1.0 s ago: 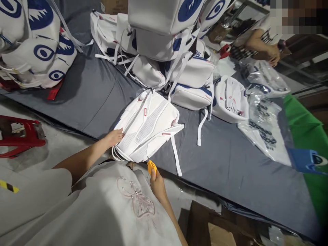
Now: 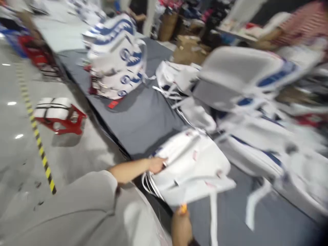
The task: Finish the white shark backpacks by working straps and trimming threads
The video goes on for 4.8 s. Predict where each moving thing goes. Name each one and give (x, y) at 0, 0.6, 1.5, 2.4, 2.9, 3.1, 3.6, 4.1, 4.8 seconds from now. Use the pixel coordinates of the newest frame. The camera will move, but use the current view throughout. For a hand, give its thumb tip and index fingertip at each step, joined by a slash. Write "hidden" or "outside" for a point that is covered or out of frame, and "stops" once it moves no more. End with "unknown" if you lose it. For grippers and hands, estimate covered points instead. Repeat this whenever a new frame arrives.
orange air blow gun: hidden (180, 223) (152, 209) (159, 216) (164, 219) (167, 224) (174, 193) hidden hidden
white shark backpack: (190, 167) (191, 166) (187, 163) (184, 140) (160, 134) (160, 134) (185, 166) (196, 168) (188, 164)
left hand: (164, 157)/(168, 163) (167, 153)/(174, 166) (157, 186)/(172, 180) (168, 164)/(172, 163) (142, 169)/(154, 159) (144, 155)/(152, 151) (193, 190)/(195, 190) (208, 172)/(196, 164) (208, 160)/(194, 156)

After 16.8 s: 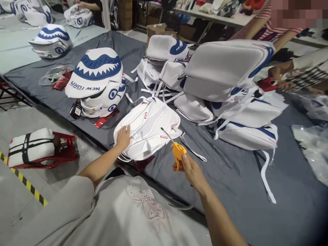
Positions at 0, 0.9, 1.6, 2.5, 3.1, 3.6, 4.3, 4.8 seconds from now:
orange air blow gun: (179, 154) (152, 123) (185, 129) (193, 157) (158, 171) (167, 170) (171, 203) (156, 190)
white shark backpack: (148, 128) (147, 132) (147, 131) (151, 128) (154, 131) (157, 131) stops
left hand: (133, 137)/(130, 126) (121, 134)/(125, 140) (146, 153)/(148, 144) (156, 158)/(158, 151) (136, 136)/(137, 140) (136, 136)/(143, 139) (140, 134)/(145, 135) (146, 167)/(153, 157)
right hand: (182, 153)/(176, 160) (151, 121)/(155, 128) (184, 126)/(187, 134) (190, 160)/(189, 167) (157, 174)/(158, 174) (166, 174)/(168, 178) (169, 202)/(168, 203) (156, 191)/(156, 191)

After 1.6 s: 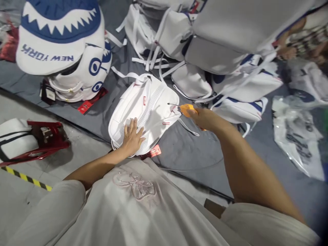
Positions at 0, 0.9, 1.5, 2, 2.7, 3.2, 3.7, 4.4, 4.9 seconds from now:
orange air blow gun: (189, 111) (195, 141) (157, 155) (165, 151) (169, 181) (155, 170) (168, 180) hidden hidden
white shark backpack: (143, 115) (151, 112) (153, 115) (155, 114) (157, 113) (156, 116) (174, 106) (144, 111) (167, 124)
left hand: (145, 139)/(145, 129) (155, 143)/(156, 135) (131, 122)/(133, 126) (132, 122)/(140, 124) (136, 119)/(141, 119) (144, 152)/(152, 142) (157, 127)/(151, 112) (134, 133)/(142, 125) (173, 136)/(177, 134)
right hand: (189, 107)/(190, 115) (193, 144)/(190, 150) (157, 158)/(157, 156) (165, 156)/(166, 158) (168, 181)/(167, 180) (156, 172)/(155, 171) (165, 183)/(162, 173) unknown

